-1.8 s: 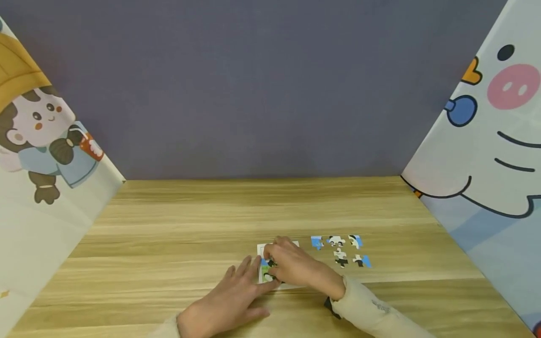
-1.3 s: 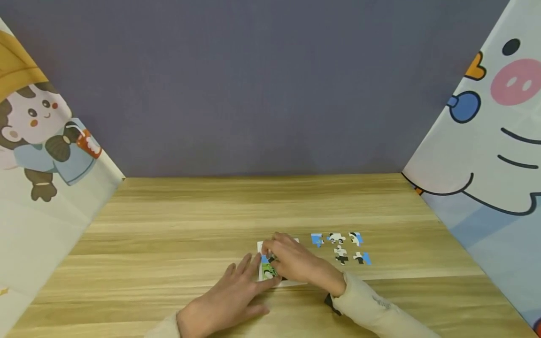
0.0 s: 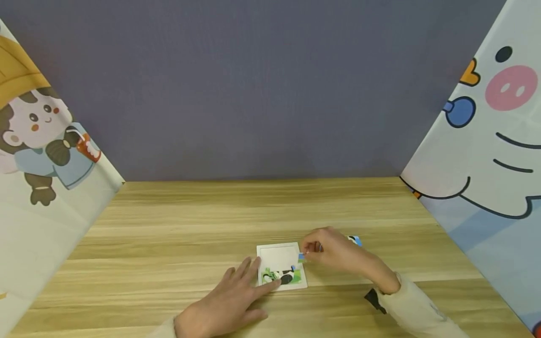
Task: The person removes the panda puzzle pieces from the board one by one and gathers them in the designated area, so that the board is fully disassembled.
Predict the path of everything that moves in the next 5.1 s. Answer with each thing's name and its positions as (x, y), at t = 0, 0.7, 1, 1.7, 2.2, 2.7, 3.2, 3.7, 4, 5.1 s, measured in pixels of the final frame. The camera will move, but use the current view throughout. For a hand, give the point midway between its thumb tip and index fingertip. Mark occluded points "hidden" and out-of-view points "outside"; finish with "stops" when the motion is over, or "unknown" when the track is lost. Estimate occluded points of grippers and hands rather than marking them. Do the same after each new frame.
blue, green and black puzzle piece: (303, 257) (322, 251) (328, 253) (322, 261) (320, 260) hidden hidden hidden hidden (322, 261)
green corner puzzle piece with blue spot: (295, 275) (295, 275) (295, 275) (295, 275) (295, 275) (295, 275) (297, 272) (298, 272) (298, 272) (327, 270)
left hand: (277, 301) (265, 299) (267, 301) (266, 298) (266, 299) (266, 297) (284, 295) stops
right hand: (306, 261) (325, 253) (329, 253) (324, 261) (325, 261) (316, 262) (296, 276) (298, 276) (298, 274) (329, 276)

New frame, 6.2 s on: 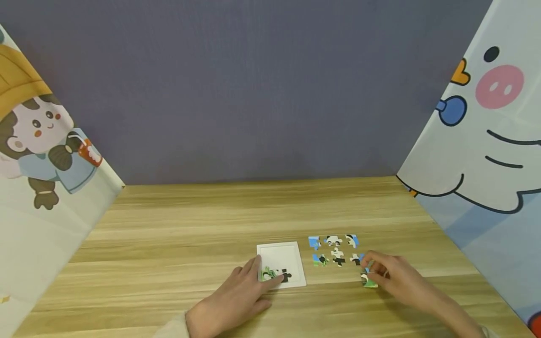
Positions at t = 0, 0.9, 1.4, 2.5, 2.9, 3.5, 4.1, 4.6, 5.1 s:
left hand: (279, 291) (280, 293) (280, 292) (281, 292) (277, 291) (268, 290) stops
right hand: (367, 277) (369, 283) (369, 284) (294, 270) (283, 283) (284, 282) (284, 280) (284, 276) (286, 275)

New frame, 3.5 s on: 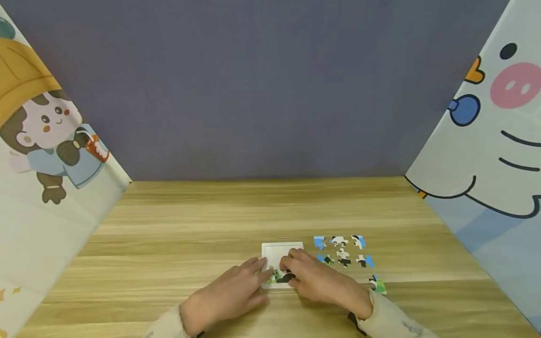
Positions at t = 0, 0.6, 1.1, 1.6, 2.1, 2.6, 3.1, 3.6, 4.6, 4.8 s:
black and white panda body puzzle piece: (287, 277) (286, 276) (285, 276) (286, 274) (311, 263) (341, 268) (348, 277) (347, 277) stops
right hand: (288, 282) (288, 280) (288, 276) (290, 275) (315, 266) (345, 269) (348, 279) (349, 283) (351, 285) (348, 279)

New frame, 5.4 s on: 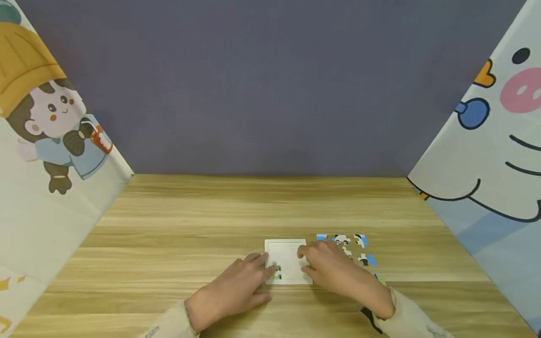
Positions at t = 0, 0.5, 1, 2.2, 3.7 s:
green bamboo corner puzzle piece: (276, 273) (277, 273) (274, 274) (275, 273) (303, 264)
left hand: (276, 286) (276, 285) (272, 271) stops
right hand: (303, 269) (278, 277) (279, 277) (276, 272) (307, 261)

